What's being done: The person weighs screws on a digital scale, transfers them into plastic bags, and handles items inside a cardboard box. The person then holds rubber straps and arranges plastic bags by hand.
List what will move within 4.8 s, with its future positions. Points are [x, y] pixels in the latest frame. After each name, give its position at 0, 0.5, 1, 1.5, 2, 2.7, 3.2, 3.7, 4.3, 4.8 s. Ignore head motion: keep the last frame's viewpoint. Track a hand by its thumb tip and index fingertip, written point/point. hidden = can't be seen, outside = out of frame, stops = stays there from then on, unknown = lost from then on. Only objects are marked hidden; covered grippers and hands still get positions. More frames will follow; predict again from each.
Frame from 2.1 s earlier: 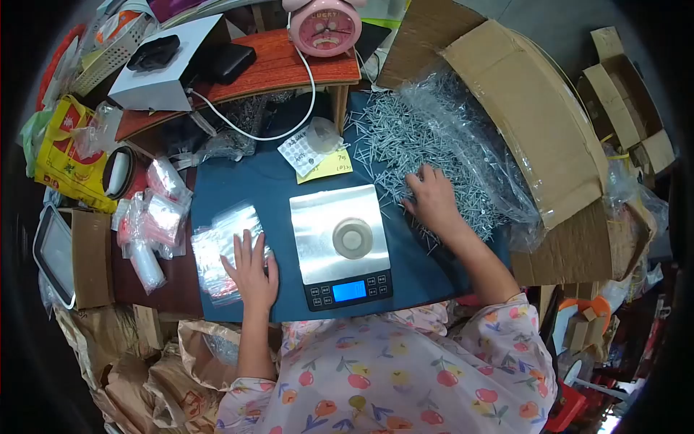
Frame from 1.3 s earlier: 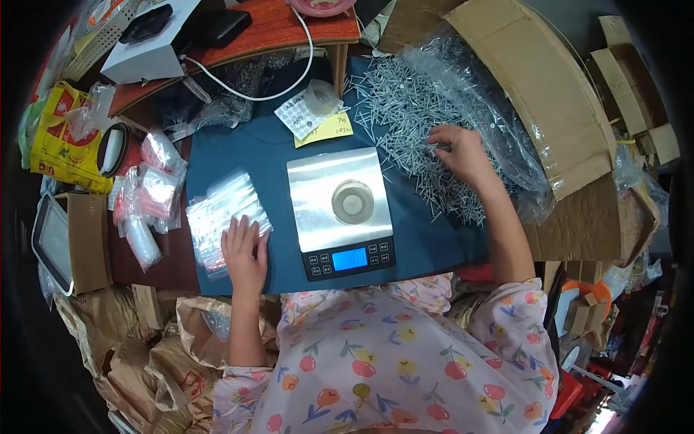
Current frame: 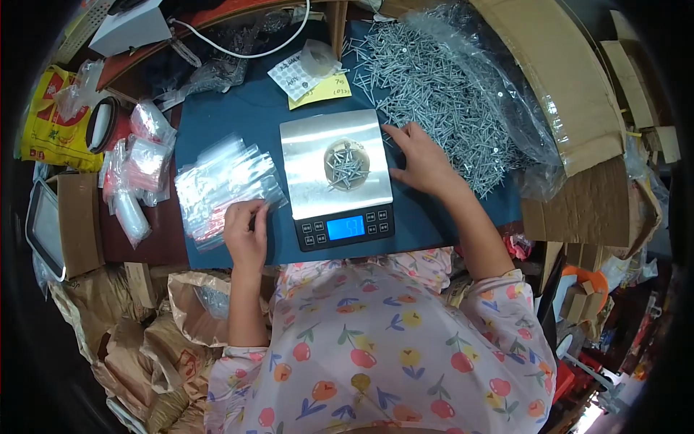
clear zip bag: [258, 187] [252, 198] [241, 219] [266, 215] [260, 214] [308, 214] [375, 235] [282, 214] [236, 226] [229, 206]
left hand: [261, 207]/[260, 205] [232, 218]/[237, 194] [241, 212]/[235, 213] [259, 217]/[253, 210] [250, 218]/[244, 210] [289, 217]/[292, 203] [343, 246]/[337, 237] [256, 221]/[245, 234] [224, 226]/[219, 247] [232, 220]/[227, 232]
right hand: [395, 169]/[390, 133] [401, 155]/[413, 148] [411, 142]/[412, 128] [353, 157]/[347, 142] [392, 148]/[397, 140] [391, 149]/[381, 165] [366, 188]/[369, 201] [391, 172]/[393, 174] [410, 138]/[408, 130] [359, 156]/[344, 139]

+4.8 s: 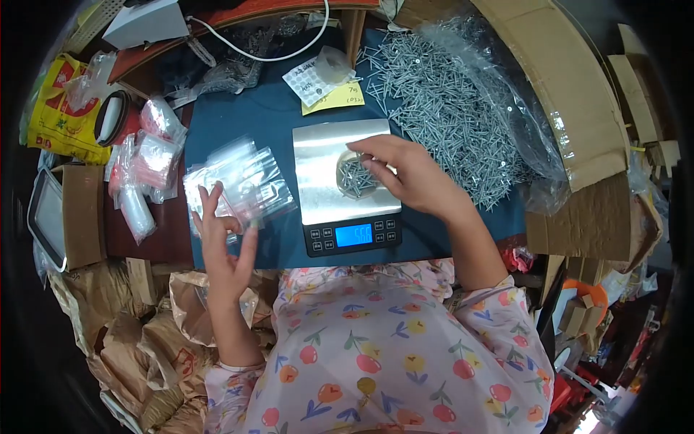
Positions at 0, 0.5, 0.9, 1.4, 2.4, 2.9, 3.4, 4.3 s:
small clear plastic cup: [356, 175] [356, 175] [356, 175] [356, 175] [337, 193] [356, 166] [346, 173] [346, 173]
clear zip bag: [241, 208] [242, 209] [268, 210] [321, 274] [319, 213] [315, 209] [345, 241] [332, 260]
handful of silver screws: [355, 177] [355, 177] [355, 177] [355, 177] [329, 199] [309, 215] [350, 250] hidden
left hand: [242, 223]/[237, 234] [248, 226]/[245, 224] [266, 238]/[262, 235] [341, 284]/[335, 231] [340, 222]/[320, 188] [342, 221]/[318, 188] [358, 262]/[362, 224] [345, 261]/[342, 253]
right hand: [372, 165]/[358, 148] [363, 199]/[376, 135] [374, 193]/[348, 153] [363, 276]/[353, 271] [345, 228]/[316, 171] [358, 191]/[361, 140] [349, 240]/[336, 218] [346, 263]/[361, 253]

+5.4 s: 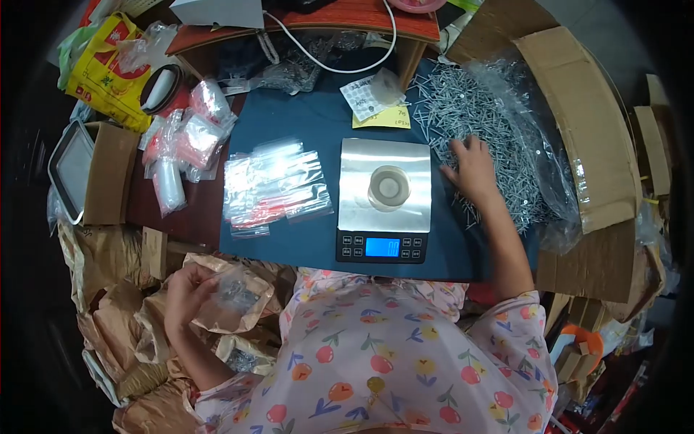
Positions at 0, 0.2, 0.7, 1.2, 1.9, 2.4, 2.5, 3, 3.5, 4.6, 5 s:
clear zip bag: [231, 290] [233, 286] [346, 171] [334, 167] [334, 167] [327, 180] [286, 202] [242, 289] hidden hidden hidden
clear zip bag: hidden hidden hidden hidden hidden hidden hidden [302, 199] [306, 181] [308, 204] [370, 246]
handful of silver screws: [239, 295] [239, 296] [359, 175] [355, 174] [355, 174] [337, 180] [293, 202] hidden hidden hidden hidden
handful of silver screws: hidden hidden hidden [471, 156] [457, 161] [390, 188] stops
left hand: [212, 282]/[207, 284] [218, 278]/[213, 281] [317, 188]/[317, 188] [288, 191]/[288, 179] [278, 194]/[283, 184] [305, 179]/[303, 176] [265, 201]/[262, 199] [220, 260]/[216, 252] [300, 209]/[302, 202] [294, 212]/[294, 209] [369, 241]/[359, 225]
right hand: [446, 170]/[453, 144] [449, 173]/[455, 147] [453, 173]/[452, 149] [470, 162]/[467, 147] [460, 167]/[454, 150] [430, 171]/[427, 155] [457, 167]/[457, 153] [457, 171]/[458, 164] [476, 167]/[478, 162] [439, 184]/[441, 173] [375, 222]/[376, 228]

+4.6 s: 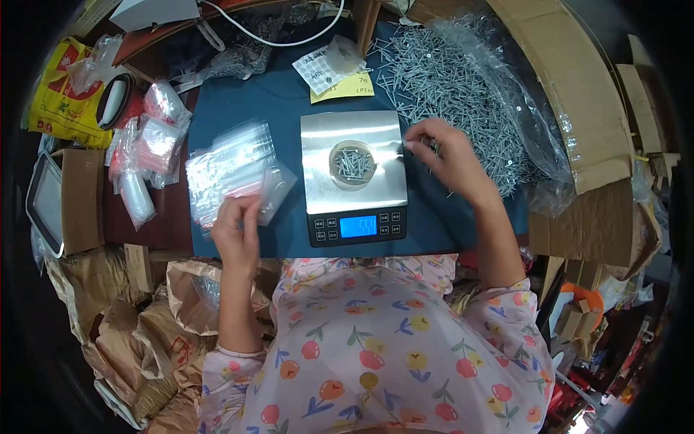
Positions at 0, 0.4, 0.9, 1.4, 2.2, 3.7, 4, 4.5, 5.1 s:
small clear plastic cup: [352, 164] [352, 164] [352, 164] [379, 149] [361, 163] stops
clear zip bag: [271, 192] [337, 231] [315, 191] [345, 202] [336, 198] [221, 287] [221, 295] hidden hidden
handful of silver screws: [354, 164] [354, 164] [350, 166] [379, 148] [333, 198] [225, 297] hidden hidden hidden
left hand: [256, 204]/[256, 201] [335, 226]/[320, 210] [306, 227]/[295, 229] [335, 220]/[336, 215] [316, 215]/[315, 211] [202, 287]/[196, 283] [208, 270]/[206, 258] [249, 241]/[248, 222] [260, 238]/[259, 223]
right hand: [411, 152]/[412, 140] [336, 206]/[341, 211] [357, 166]/[356, 132] [374, 178]/[371, 131] [361, 190]/[361, 159] [428, 156]/[429, 126] [429, 156]/[428, 122] [436, 150]/[429, 135] [434, 137]/[428, 121]

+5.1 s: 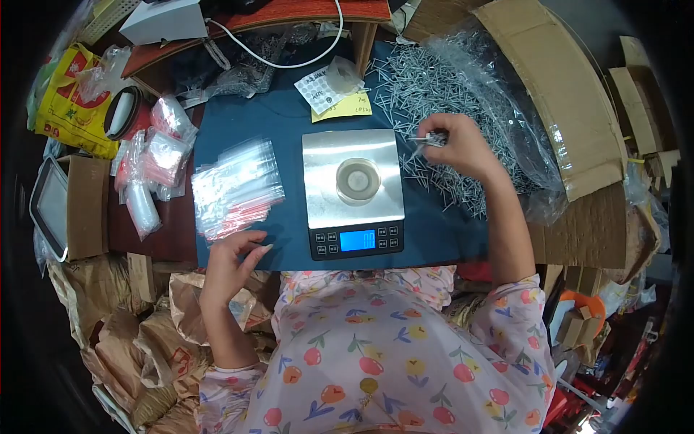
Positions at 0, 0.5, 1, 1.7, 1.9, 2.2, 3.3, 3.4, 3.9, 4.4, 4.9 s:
digital scale: [354, 194] [354, 194] [347, 196] [339, 200] stops
clear zip bag: hidden hidden hidden hidden [257, 186] [262, 187] [258, 185] [257, 185] [257, 203] [233, 234] [360, 288]
handful of silver screws: [432, 139] [341, 185] stops
left hand: [263, 250]/[262, 236] [282, 245]/[282, 230] [315, 230]/[297, 199] [281, 228]/[269, 201] [263, 221]/[263, 201] [259, 212]/[262, 202] [256, 215]/[258, 206] [254, 214]/[256, 205] [244, 215]/[244, 212] [228, 232]/[226, 234] [359, 295]/[347, 288]
right hand: [428, 153]/[422, 138] [389, 164]/[388, 149] [398, 204]/[400, 197] [396, 172]/[405, 161] [414, 168]/[419, 159] [428, 163]/[430, 152] [415, 160]/[415, 146] [415, 161]/[415, 145] [413, 167]/[410, 150] [400, 182]/[394, 164] [368, 267]/[381, 267]

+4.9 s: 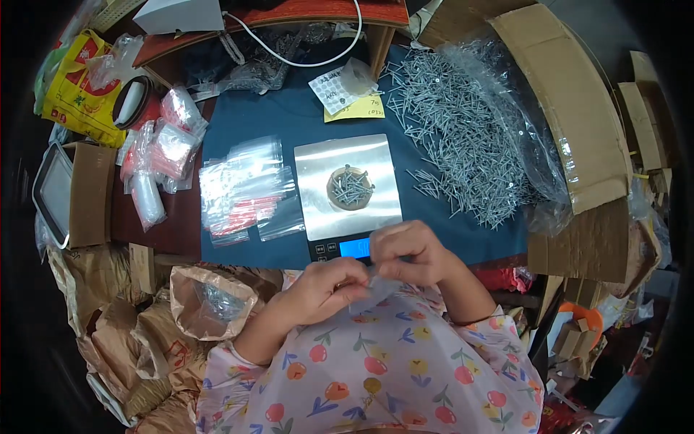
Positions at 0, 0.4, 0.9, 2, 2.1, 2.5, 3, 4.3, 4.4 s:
small clear plastic cup: [349, 188] [349, 188] [377, 178] [356, 186] stops
clear zip bag: [369, 291] [342, 251] [339, 223] [339, 251] [344, 259] [333, 274] [354, 269] [212, 302] hidden
clear zip bag: [280, 219] [280, 219] [280, 219] [280, 219] [280, 219] [280, 219] [280, 219] [262, 194] [261, 197]
handful of silver screws: [350, 188] [350, 188] [377, 178] [342, 253] [344, 255] [351, 260] [360, 266] hidden hidden
left hand: [365, 297]/[355, 291] [323, 285]/[312, 284] [331, 245]/[331, 239] [333, 261]/[333, 249] [346, 267]/[348, 250] [350, 277]/[350, 272] [329, 282]/[312, 279] [262, 221]/[266, 208] [257, 222]/[258, 206]
right hand: [377, 270]/[390, 270] [378, 199]/[381, 166] [371, 211]/[372, 158] [371, 243]/[376, 239] [367, 257]/[376, 253] [359, 279]/[373, 270] [375, 293]/[387, 279] [453, 162]/[448, 144] [453, 158]/[448, 140]

